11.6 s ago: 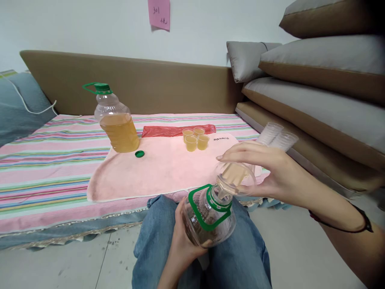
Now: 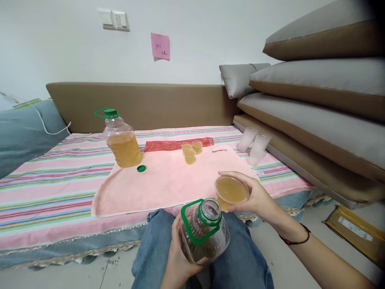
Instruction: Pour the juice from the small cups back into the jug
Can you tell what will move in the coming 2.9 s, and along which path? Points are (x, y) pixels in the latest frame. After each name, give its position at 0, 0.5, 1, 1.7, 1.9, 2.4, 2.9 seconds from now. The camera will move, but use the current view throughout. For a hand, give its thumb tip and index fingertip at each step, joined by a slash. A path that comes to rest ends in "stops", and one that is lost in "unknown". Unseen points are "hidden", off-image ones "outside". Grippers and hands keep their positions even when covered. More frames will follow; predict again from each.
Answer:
right hand: (224, 210)/(218, 175) (222, 213)/(215, 175) (224, 213)/(215, 176) (226, 203)/(215, 175) (228, 202)/(215, 175) (224, 202)/(211, 175) (222, 202)/(209, 176)

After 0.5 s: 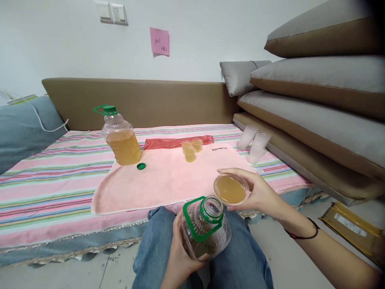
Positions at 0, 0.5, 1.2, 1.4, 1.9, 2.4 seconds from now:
right hand: (224, 210)/(217, 172) (226, 210)/(217, 173) (228, 200)/(217, 172) (229, 199)/(217, 172) (226, 199)/(213, 173) (224, 199)/(211, 174)

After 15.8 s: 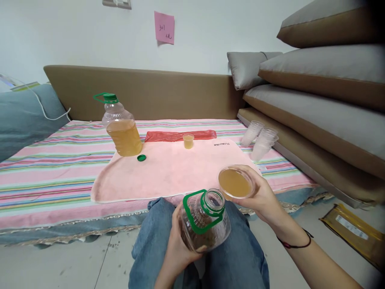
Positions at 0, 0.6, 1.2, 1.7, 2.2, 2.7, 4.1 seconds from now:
small clear plastic cup: (236, 183) (233, 182) (231, 181) (230, 181) (230, 180) (228, 182) (294, 149)
right hand: (226, 197)/(229, 170) (230, 196)/(227, 169) (237, 191)/(226, 166) (233, 189)/(222, 166) (232, 185)/(221, 168) (228, 187)/(214, 175) (286, 150)/(292, 147)

